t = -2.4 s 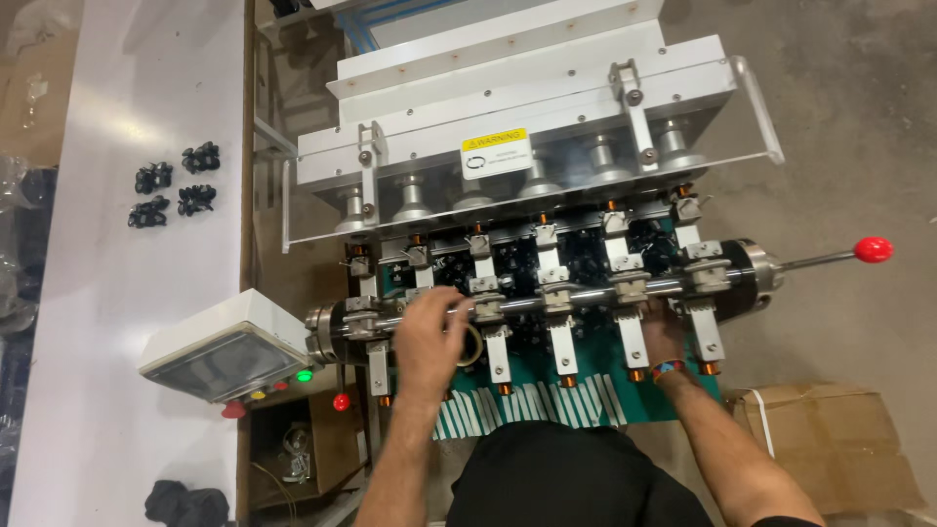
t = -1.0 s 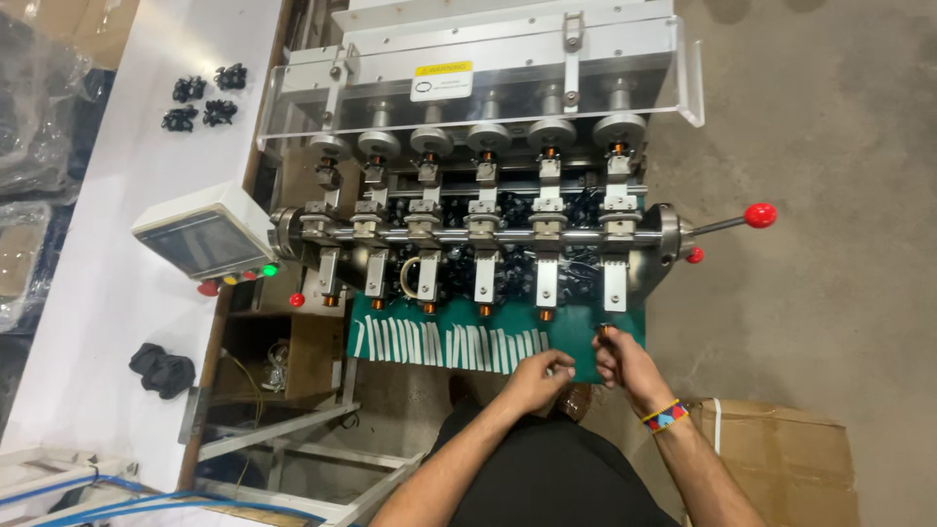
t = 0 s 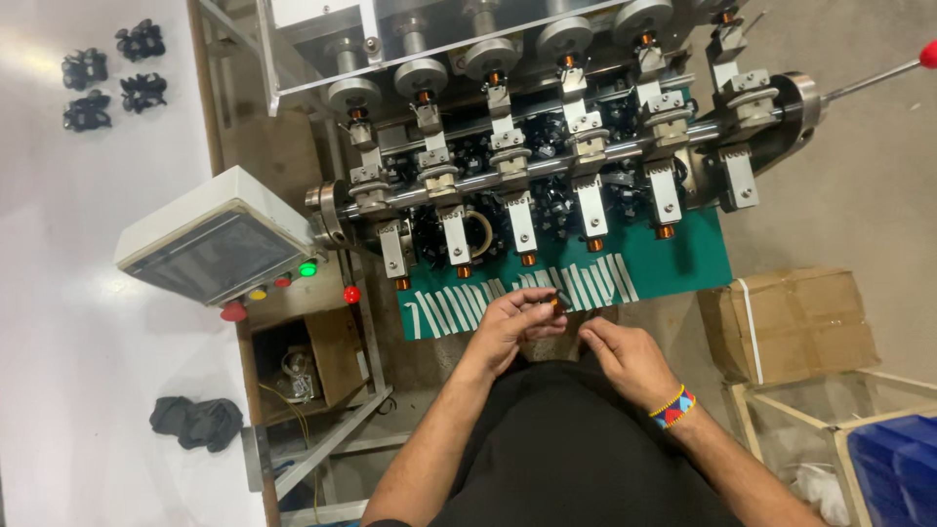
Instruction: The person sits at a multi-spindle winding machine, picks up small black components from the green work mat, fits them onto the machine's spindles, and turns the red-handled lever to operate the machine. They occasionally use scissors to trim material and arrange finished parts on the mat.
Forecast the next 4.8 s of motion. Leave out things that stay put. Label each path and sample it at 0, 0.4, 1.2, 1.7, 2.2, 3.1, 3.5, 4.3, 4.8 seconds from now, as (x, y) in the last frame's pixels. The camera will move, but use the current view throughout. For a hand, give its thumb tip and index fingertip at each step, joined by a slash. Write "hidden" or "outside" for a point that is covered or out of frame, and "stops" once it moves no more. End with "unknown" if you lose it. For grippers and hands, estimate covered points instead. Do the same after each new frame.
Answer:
copper-wound black bobbin: (558, 303) (583, 284) (603, 296) (586, 309) (582, 303) (563, 321) (593, 306) (681, 266) (689, 256)
white tape strip: (627, 277) (627, 277) (627, 277) (627, 277) (600, 329) (557, 321) (594, 307) hidden hidden
left hand: (542, 308)/(551, 293) (580, 296)/(579, 272) (605, 312)/(590, 289) (590, 324)/(574, 301) (589, 320)/(579, 272) (548, 319)/(569, 311) (591, 327)/(590, 265) (634, 233)/(655, 205) (614, 249)/(626, 265)
right hand: (586, 334)/(585, 337) (598, 316)/(600, 323) (622, 338)/(624, 352) (613, 260)/(604, 249) (598, 309)/(593, 290) (587, 312)/(586, 300) (609, 301)/(605, 294) (678, 260)/(667, 252) (669, 267)/(663, 245)

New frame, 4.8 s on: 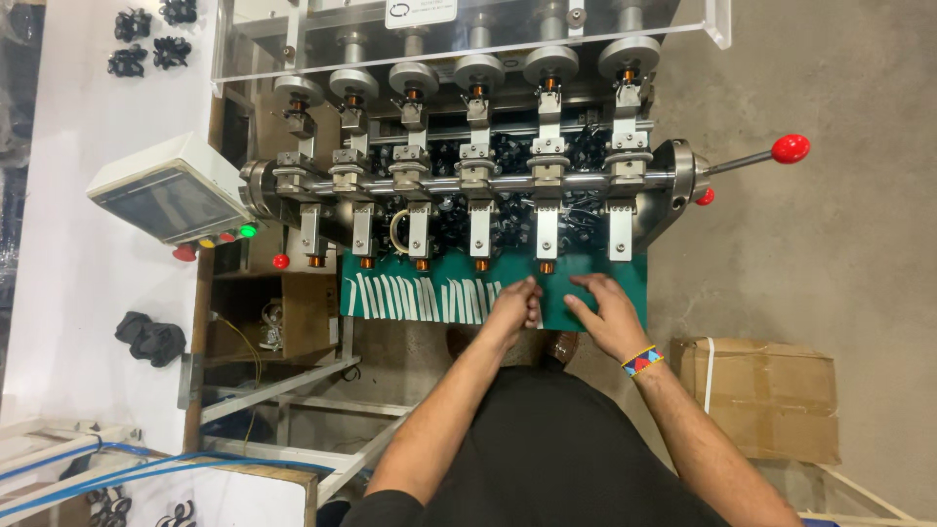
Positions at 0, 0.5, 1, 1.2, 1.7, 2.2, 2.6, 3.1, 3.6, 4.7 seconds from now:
copper-wound black bobbin: (546, 268) (517, 328) (443, 291) (452, 334) (493, 298) (485, 327) (484, 311) (457, 302) (452, 314) (578, 300)
white tape strip: (528, 300) (528, 300) (528, 300) (528, 300) (528, 300) (528, 300) (499, 341) (482, 319) (465, 316) hidden
left hand: (537, 272)/(544, 290) (513, 343)/(519, 311) (463, 306)/(467, 280) (461, 336)/(480, 314) (498, 311)/(504, 287) (491, 344)/(488, 320) (497, 332)/(494, 295) (470, 314)/(479, 293) (458, 331)/(473, 293) (500, 283)/(470, 258)
right hand: (571, 300)/(576, 279) (544, 319)/(543, 350) (483, 335)/(481, 344) (486, 331)/(486, 332) (489, 333)/(492, 345) (530, 280)/(528, 269) (503, 327)/(502, 312) (505, 343)/(505, 343) (490, 313)/(494, 301) (573, 306)/(578, 286)

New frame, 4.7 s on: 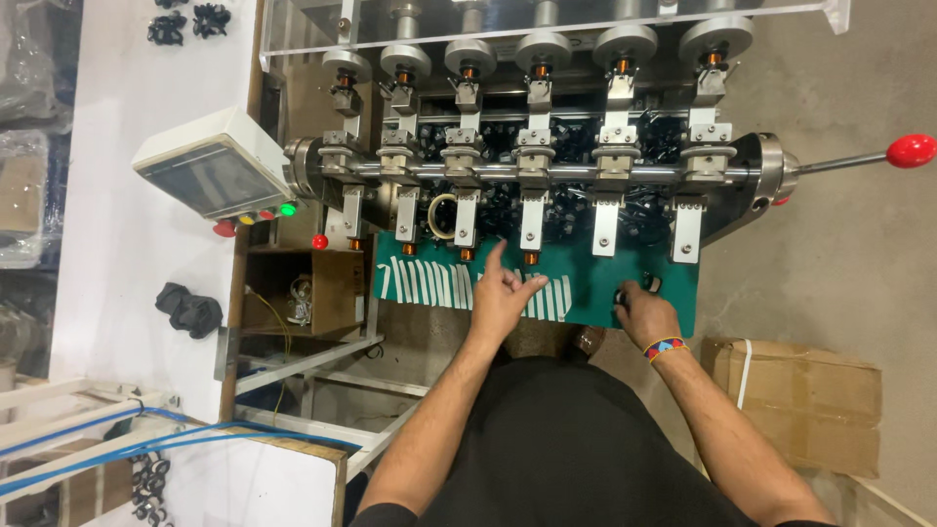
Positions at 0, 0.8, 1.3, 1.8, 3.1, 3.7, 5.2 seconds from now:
copper-wound black bobbin: (622, 297) (611, 282) stops
copper-wound black bobbin: (531, 258) (509, 309) (490, 280) (521, 298) (520, 302) (509, 307) (563, 316)
white tape strip: (567, 296) (567, 296) (567, 296) (567, 296) (567, 296) (503, 340) (565, 316)
left hand: (543, 276)/(512, 248) (502, 333)/(509, 303) (503, 298)/(504, 271) (527, 310)/(536, 285) (520, 313)/(519, 288) (514, 322)/(519, 291) (567, 330)/(567, 309)
right hand: (614, 302)/(621, 282) (536, 300)/(533, 330) (522, 334)/(513, 346) (548, 329)/(548, 336) (567, 291)/(575, 268) (517, 331)/(518, 317) (582, 327)/(574, 310)

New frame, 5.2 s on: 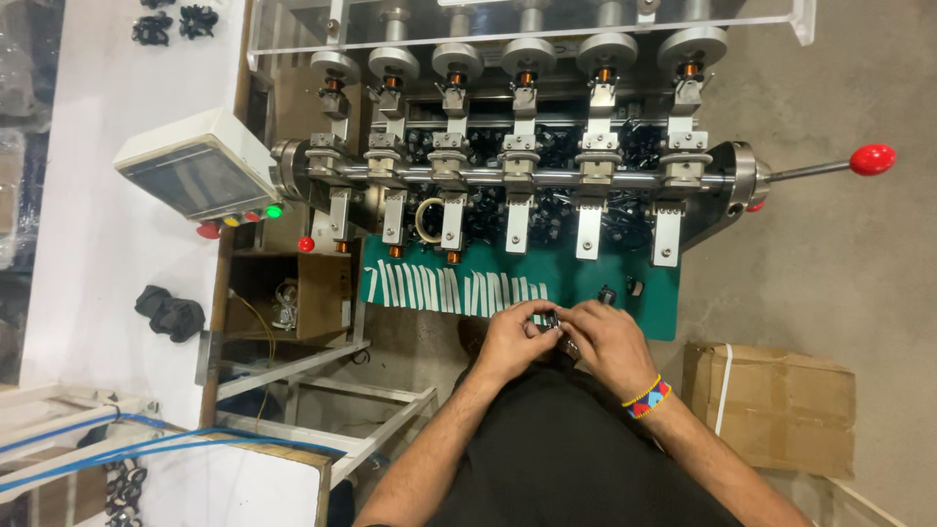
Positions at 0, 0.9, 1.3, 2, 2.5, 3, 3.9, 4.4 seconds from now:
copper-wound black bobbin: (548, 319) (610, 291) stops
copper-wound black bobbin: (452, 256) (452, 256) (453, 277) (460, 283) (524, 293) (491, 314) (470, 299) (466, 278)
white tape strip: hidden hidden (544, 305) (544, 305) (544, 305) (544, 305) (504, 309) (493, 290)
left hand: (552, 333)/(552, 312) (445, 267)/(447, 267) (475, 296)/(485, 283) (478, 290)/(489, 268) (526, 306)/(526, 282) (500, 329)/(493, 308) (489, 314)/(495, 289) (480, 294)/(481, 268)
right hand: (566, 330)/(558, 313) (528, 304)/(534, 292) (492, 270)/(480, 286) (509, 333)/(507, 336) (521, 336)/(525, 346) (536, 279)/(537, 270) (510, 327)/(518, 316) (503, 311)/(503, 319)

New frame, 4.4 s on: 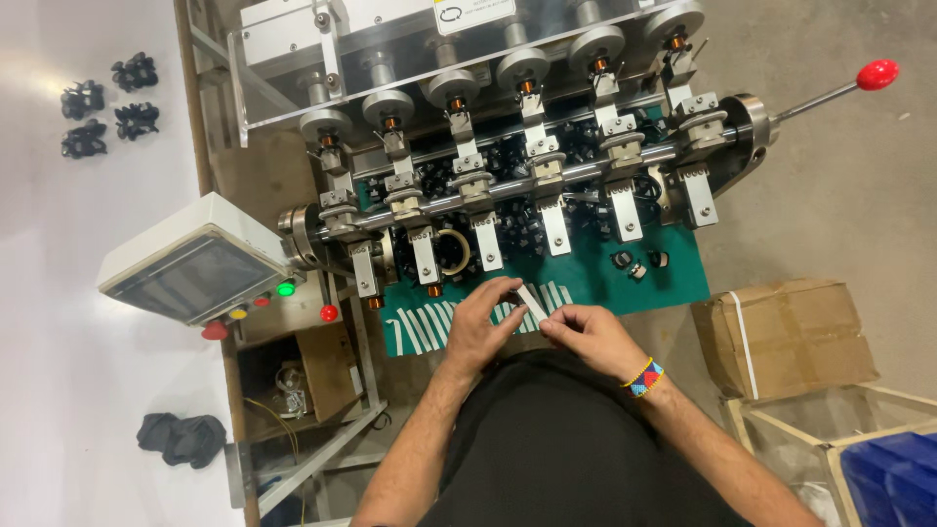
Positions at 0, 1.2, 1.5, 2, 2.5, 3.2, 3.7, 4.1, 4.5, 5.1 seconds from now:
copper-wound black bobbin: (517, 296) (603, 319) (597, 307) (599, 275) stops
copper-wound black bobbin: (433, 290) (433, 290) (433, 290) (433, 290) (443, 314) (511, 288) (576, 285) (529, 306) (512, 318) (508, 311)
white tape strip: (531, 303) (602, 319) hidden hidden hidden hidden hidden hidden hidden hidden
white tape strip: hidden hidden (564, 302) (564, 302) (564, 302) (564, 302) (564, 302) (564, 302) (558, 323) (527, 320)
left hand: (523, 310)/(516, 284) (590, 336)/(583, 295) (524, 300)/(509, 291) (408, 302)/(406, 297) (450, 327)/(445, 310) (518, 301)/(508, 275) (564, 303)/(553, 279) (529, 320)/(513, 301) (519, 328)/(505, 306) (518, 327)/(515, 299)
right hand: (547, 321)/(547, 329) (609, 334)/(598, 312) (588, 314)/(583, 297) (530, 305)/(529, 286) (471, 302)/(465, 323) (557, 330)/(554, 337) (578, 326)/(580, 339) (561, 301)/(559, 281) (548, 310)/(546, 307) (538, 340)/(538, 334)

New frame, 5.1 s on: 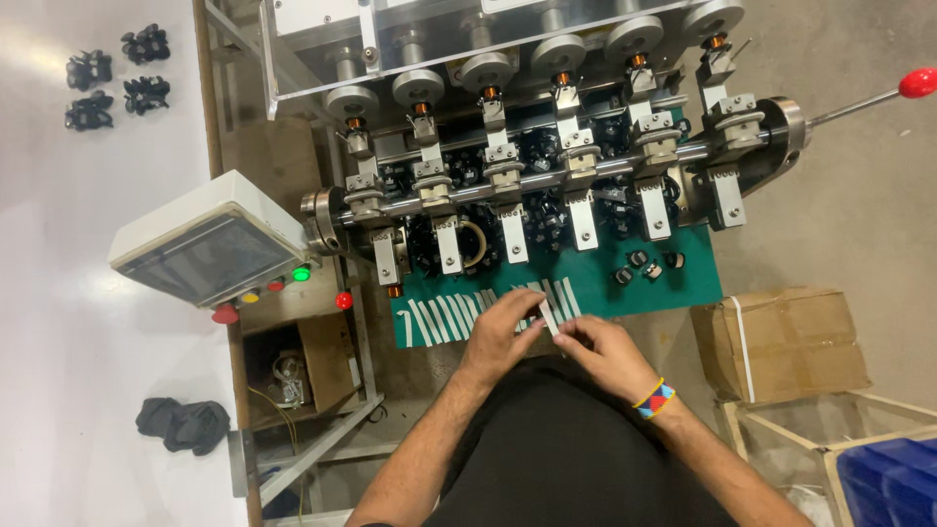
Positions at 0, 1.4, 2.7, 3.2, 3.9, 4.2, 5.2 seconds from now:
copper-wound black bobbin: (536, 306) (583, 318) (626, 275) stops
copper-wound black bobbin: (394, 290) (394, 290) (385, 293) (470, 336) (599, 292) (606, 288) (525, 309)
white tape strip: (549, 316) (581, 316) hidden hidden hidden hidden hidden
white tape strip: (571, 297) (571, 297) (571, 297) (571, 297) hidden hidden (543, 340)
left hand: (541, 323)/(540, 294) (595, 322)/(587, 305) (434, 313)/(443, 312) (476, 349)/(483, 318) (581, 310)/(574, 287) (585, 306)/(572, 283) (533, 327)/(526, 283)
right hand: (559, 338)/(558, 331) (609, 330)/(599, 304) (396, 279)/(392, 293) (496, 312)/(513, 343) (599, 303)/(601, 306) (588, 334)/(588, 343) (543, 320)/(540, 302)

